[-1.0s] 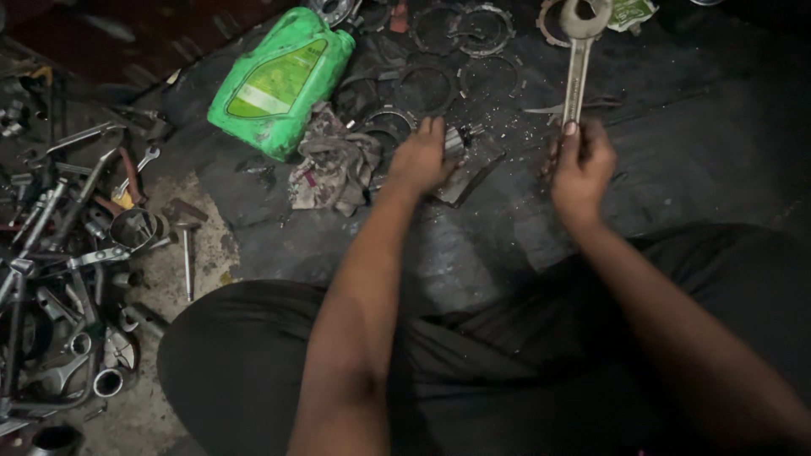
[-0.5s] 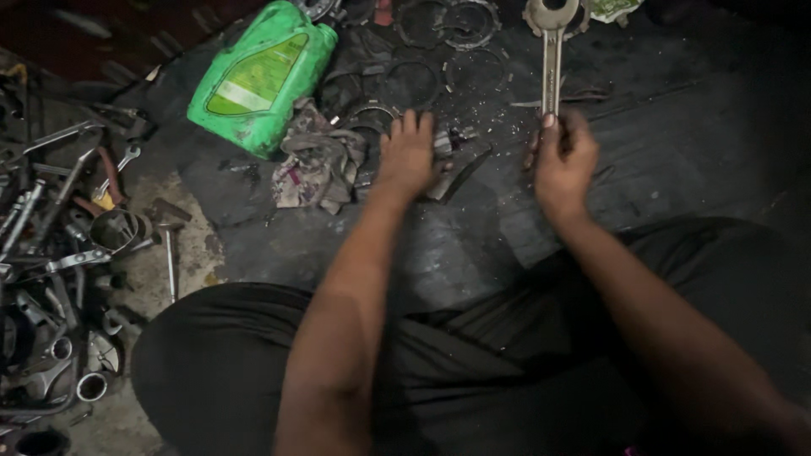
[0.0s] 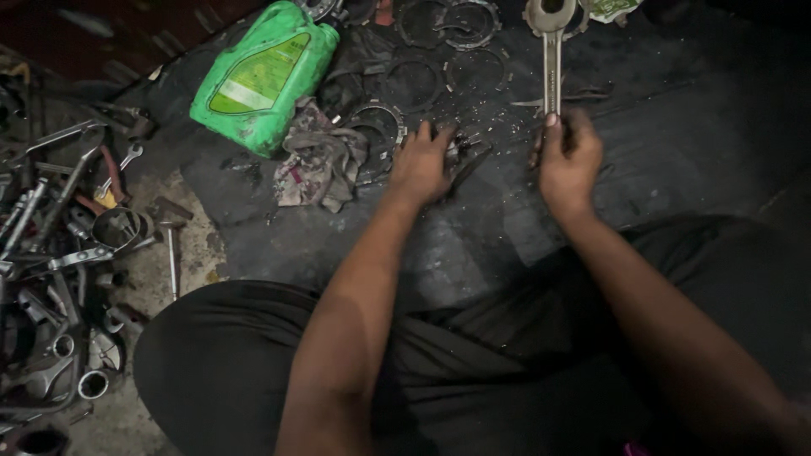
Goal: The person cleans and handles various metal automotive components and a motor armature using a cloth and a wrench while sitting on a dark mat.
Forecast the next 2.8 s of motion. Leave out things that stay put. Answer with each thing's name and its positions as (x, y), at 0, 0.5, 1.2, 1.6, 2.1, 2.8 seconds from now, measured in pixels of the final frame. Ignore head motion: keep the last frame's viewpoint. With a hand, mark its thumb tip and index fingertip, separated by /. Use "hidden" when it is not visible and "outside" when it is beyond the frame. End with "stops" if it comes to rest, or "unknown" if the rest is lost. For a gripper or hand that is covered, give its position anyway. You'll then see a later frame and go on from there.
large silver open-end wrench: (553, 73) (546, 76) (541, 79) (542, 79) (542, 82) (513, 119)
left hand: (444, 175)/(451, 126) (444, 182)/(441, 117) (445, 176)/(443, 116) (445, 175)/(436, 107) (445, 168)/(430, 105) (439, 173)/(437, 122)
right hand: (551, 115)/(546, 126) (544, 116)/(540, 124) (541, 118)/(536, 125) (541, 117)/(537, 121) (541, 119)/(535, 125) (528, 123)/(535, 118)

